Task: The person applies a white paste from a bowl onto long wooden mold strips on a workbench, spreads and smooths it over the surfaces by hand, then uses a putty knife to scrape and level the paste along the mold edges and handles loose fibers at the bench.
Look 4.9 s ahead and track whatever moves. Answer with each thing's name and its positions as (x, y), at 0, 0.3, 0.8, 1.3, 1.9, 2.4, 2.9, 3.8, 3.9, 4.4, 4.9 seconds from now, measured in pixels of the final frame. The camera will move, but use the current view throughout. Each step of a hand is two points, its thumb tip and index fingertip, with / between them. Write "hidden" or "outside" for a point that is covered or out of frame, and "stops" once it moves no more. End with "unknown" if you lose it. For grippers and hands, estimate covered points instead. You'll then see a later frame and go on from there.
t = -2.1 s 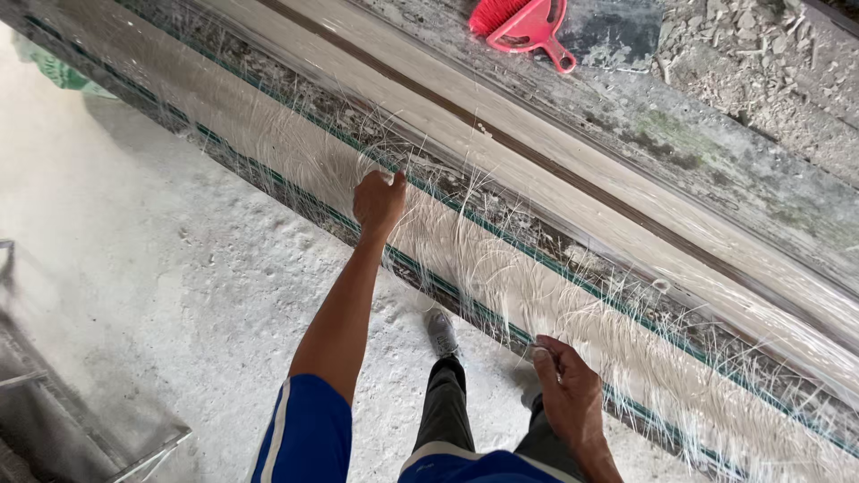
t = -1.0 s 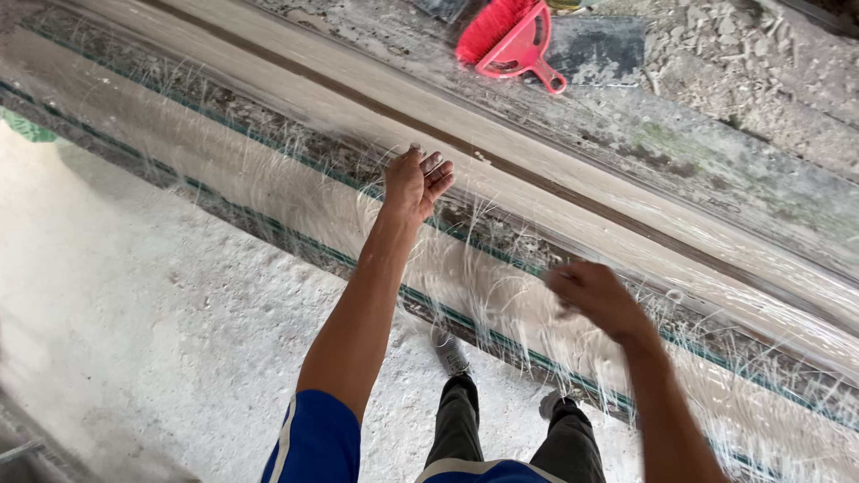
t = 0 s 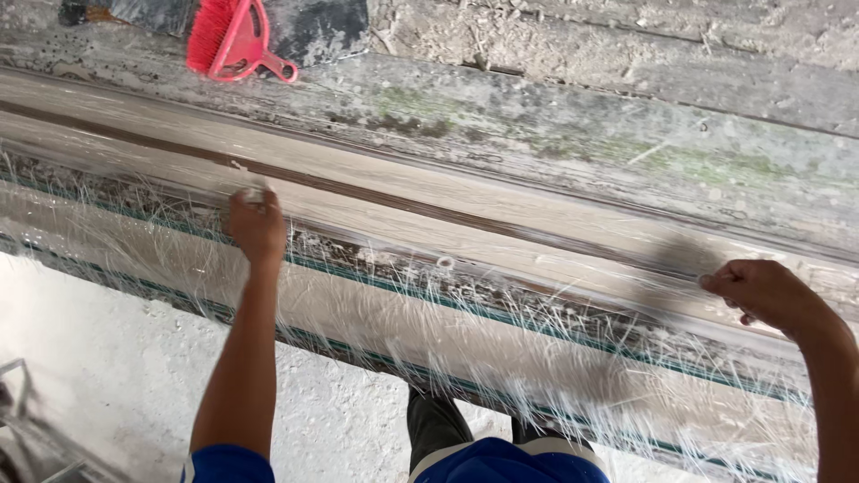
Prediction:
thin white fiber strands: (483, 244) (537, 251) (611, 279) (772, 318) outside (817, 350) (807, 348) hidden hidden hidden hidden
left hand: (270, 185)/(249, 186) (398, 239)/(383, 207) (416, 251)/(404, 212) (622, 325)/(633, 282) outside (845, 349)/(823, 334) (811, 344)/(809, 332) (611, 335)/(626, 308) (570, 318)/(574, 278) (419, 253)/(410, 214) (212, 363)/(198, 345)
right hand: (697, 280)/(718, 295) (698, 289)/(720, 307) (822, 331)/(843, 347) outside outside (851, 359)/(821, 358) (854, 374)/(821, 344) (740, 352)/(792, 328) (703, 338)/(754, 315) (518, 275)/(562, 246) (256, 220)/(302, 192)

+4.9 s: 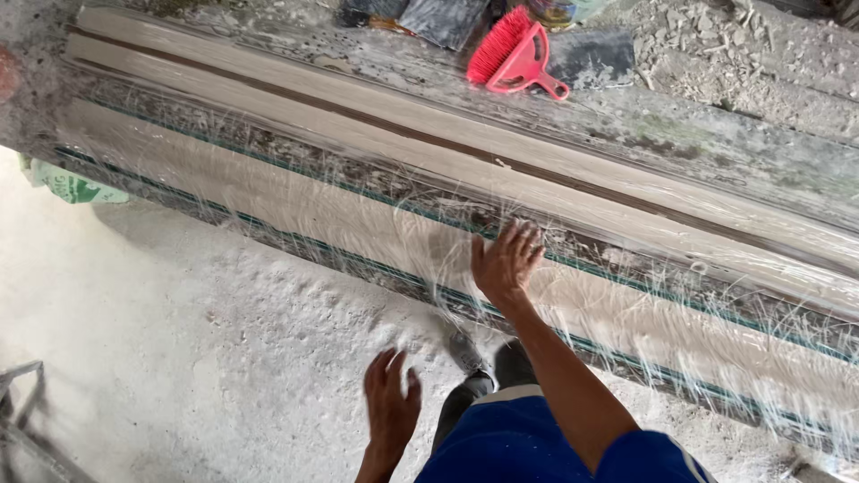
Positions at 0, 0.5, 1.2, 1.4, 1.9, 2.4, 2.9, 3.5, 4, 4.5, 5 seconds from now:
white plastic scoop: hidden hidden outside outside outside outside outside (57, 78) (51, 93) (183, 132) (368, 199)
left hand: (411, 373)/(402, 352) (285, 389)/(273, 379) (131, 233)/(117, 217) (75, 188)/(60, 172) outside outside outside (42, 236)/(39, 224) (92, 232)/(95, 224) (170, 249)/(168, 239) (322, 290)/(316, 275)
right hand: (473, 236)/(513, 216) (523, 203)/(532, 202) (227, 121)/(237, 116) (58, 82)/(75, 83) (8, 88)/outside (10, 71)/outside outside/(14, 48) (115, 82)/(137, 66) (99, 92)/(125, 70) (219, 131)/(234, 103) (392, 205)/(411, 161)

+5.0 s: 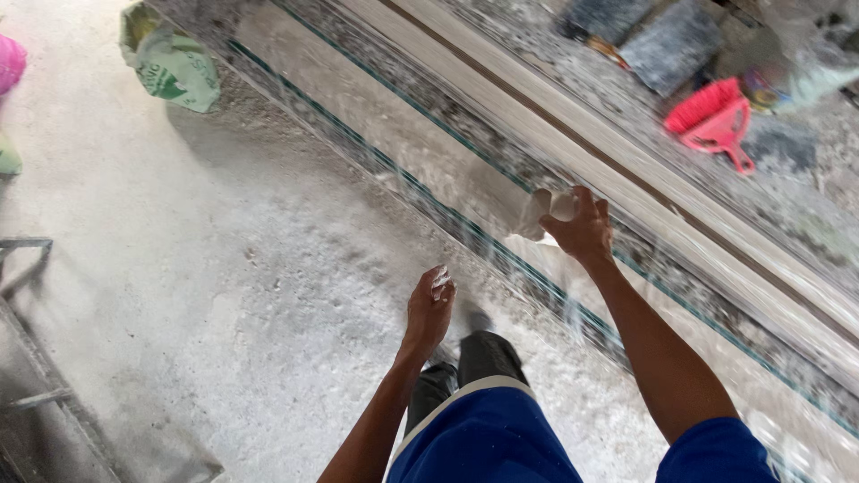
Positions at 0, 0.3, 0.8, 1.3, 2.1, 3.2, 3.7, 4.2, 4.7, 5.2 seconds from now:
white plastic scoop: (545, 215) (673, 308) outside outside outside outside outside outside outside outside
left hand: (452, 283)/(443, 265) (535, 324)/(523, 302) (697, 434)/(679, 406) outside/(752, 457) (665, 382)/(647, 357) (265, 133)/(257, 130) (252, 108)/(249, 106) (198, 66)/(199, 62) (163, 34)/(160, 31) outside
right hand: (541, 224)/(573, 189) (648, 309)/(685, 273) (857, 478)/outside outside (832, 436)/outside outside (266, 22)/outside outside outside outside

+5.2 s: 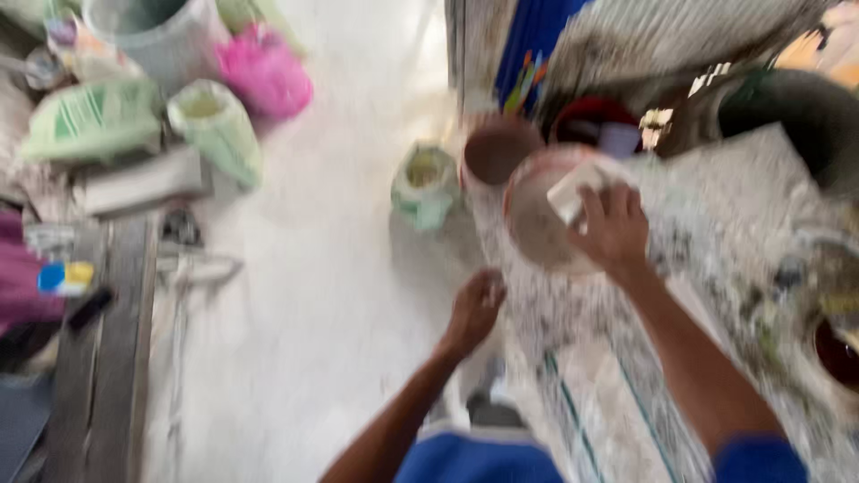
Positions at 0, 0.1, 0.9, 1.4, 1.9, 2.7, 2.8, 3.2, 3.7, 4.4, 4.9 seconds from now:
white plastic scoop: (577, 193) (609, 159) (643, 186) (776, 259) (763, 264) stops
left hand: (501, 286)/(498, 272) (501, 279)/(498, 267) (530, 259)/(529, 247) (540, 294)/(544, 279) (531, 348)/(531, 332) outside outside outside outside outside outside
right hand: (572, 203)/(591, 162) (597, 201)/(628, 157) (620, 203)/(652, 180) (788, 271)/(790, 272) (534, 405)/(546, 365) (569, 428)/(577, 382) (582, 461)/(590, 415) outside outside outside outside

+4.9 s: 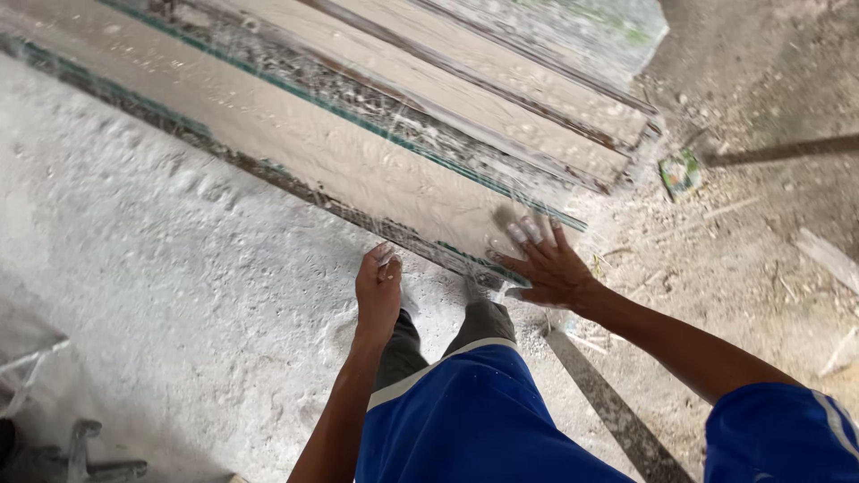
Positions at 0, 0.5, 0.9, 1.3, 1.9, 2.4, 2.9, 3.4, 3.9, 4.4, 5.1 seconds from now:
left hand: (396, 261)/(389, 249) (351, 257)/(354, 237) (340, 233)/(351, 213) (312, 173)/(324, 158) (221, 129)/(239, 117) (24, 68)/(48, 53) outside outside outside outside outside
right hand: (507, 299)/(487, 252) (557, 287)/(608, 259) (541, 229)/(587, 258) (561, 240)/(595, 278) (473, 210)/(507, 252) (287, 105)/(333, 149) (131, 30)/(176, 72) outside outside outside outside

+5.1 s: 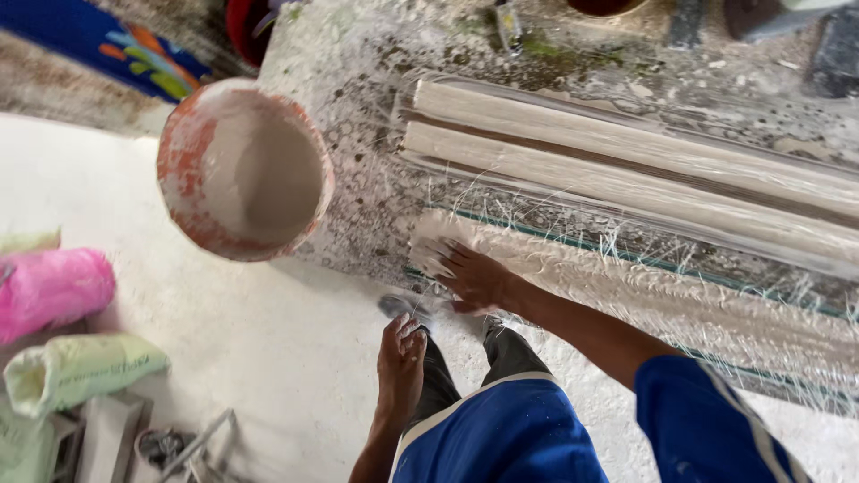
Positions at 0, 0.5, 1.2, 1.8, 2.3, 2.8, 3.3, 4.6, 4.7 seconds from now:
black-handled putty knife: (507, 26) (507, 26) (507, 26) (507, 26) (507, 26) (507, 26) (507, 26) (526, 75) (549, 136)
left hand: (419, 335)/(404, 315) (425, 344)/(409, 325) (426, 306)/(411, 290) (423, 279)/(419, 262) (403, 257)/(403, 241) (437, 263)/(430, 246) (505, 269)/(499, 252) (501, 113)/(483, 111) (508, 162)/(494, 160)
right hand: (450, 308)/(436, 269) (470, 301)/(460, 255) (544, 217)/(538, 222) (498, 253)/(503, 249) (499, 269)/(511, 247) (534, 284)/(547, 268) (595, 295)/(600, 286) (580, 205)/(589, 191) (557, 202)/(572, 163)

